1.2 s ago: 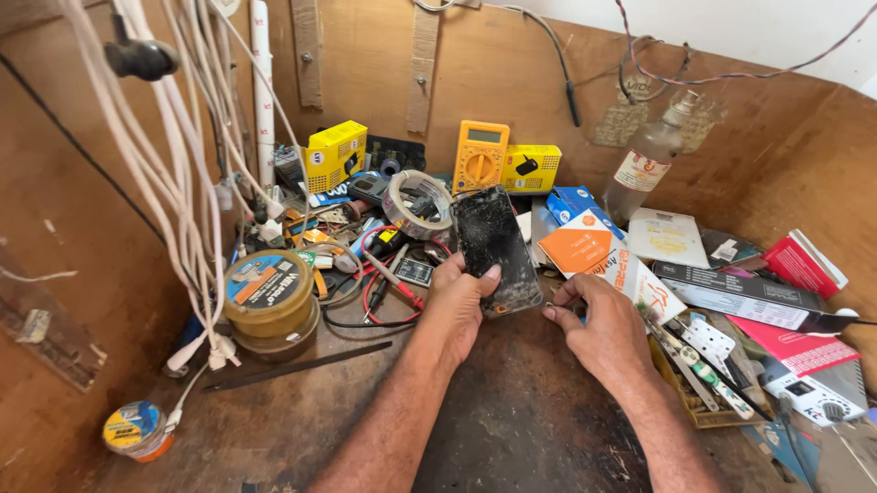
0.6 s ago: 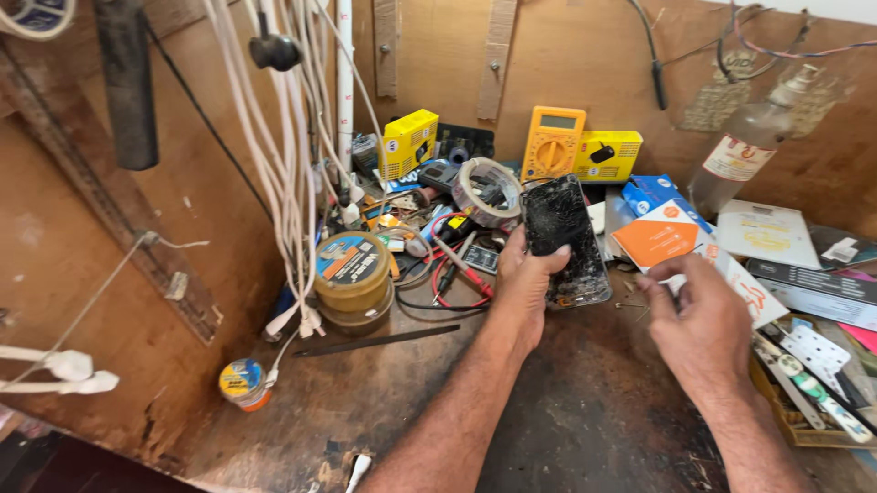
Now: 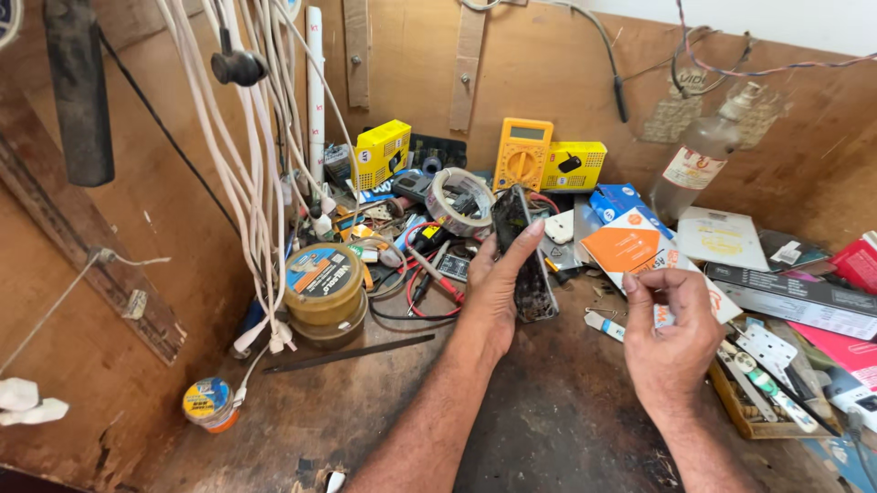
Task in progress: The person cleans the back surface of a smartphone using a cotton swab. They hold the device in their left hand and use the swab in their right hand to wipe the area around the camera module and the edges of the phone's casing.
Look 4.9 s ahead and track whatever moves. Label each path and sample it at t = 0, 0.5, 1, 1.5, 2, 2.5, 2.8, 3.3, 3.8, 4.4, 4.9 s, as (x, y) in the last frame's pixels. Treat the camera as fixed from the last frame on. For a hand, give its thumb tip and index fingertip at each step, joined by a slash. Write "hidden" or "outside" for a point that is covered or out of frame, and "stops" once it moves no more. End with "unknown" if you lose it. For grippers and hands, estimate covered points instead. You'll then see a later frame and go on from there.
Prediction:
small metal SIM tray: (634, 275) (595, 277) (588, 281) (582, 285) (576, 287) (575, 292) (575, 295) (573, 300) (574, 297) (594, 286) (580, 287)
left hand: (534, 229)/(534, 227) (547, 239)/(535, 229) (544, 237)/(523, 223) (554, 246)/(526, 221) (564, 250)/(533, 224) (565, 250)/(532, 221) (566, 251)/(532, 223) (568, 257)/(527, 223) (560, 253)/(524, 226) (550, 242)/(517, 217) (561, 248)/(529, 219)
right hand: (632, 280)/(649, 283) (604, 293)/(602, 280) (609, 294)/(620, 262) (592, 294)/(595, 278) (590, 295)/(591, 283) (590, 298)/(592, 286) (589, 301)/(592, 289) (587, 301)/(590, 286) (579, 309)/(578, 287) (601, 300)/(602, 276) (597, 293)/(587, 287)

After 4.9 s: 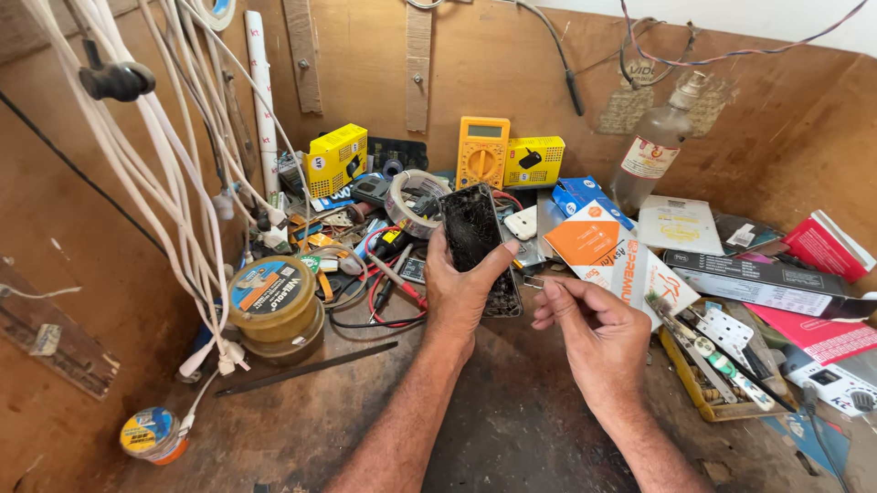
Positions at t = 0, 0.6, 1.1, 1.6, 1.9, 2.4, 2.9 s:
black smartphone with cracked screen: (480, 251) (484, 254) (477, 251) (470, 248) (473, 250) (526, 279) (534, 275)
left hand: (512, 246)/(481, 218) (521, 253)/(485, 221) (510, 243)/(477, 223) (498, 237)/(468, 225) (504, 241)/(470, 227) (507, 266)/(492, 243) (518, 244)/(522, 228)
right hand: (552, 288)/(543, 282) (538, 298)/(532, 300) (532, 299)/(545, 269) (506, 319)/(517, 283) (507, 320)/(515, 288) (536, 289)/(551, 271) (516, 312)/(562, 267)

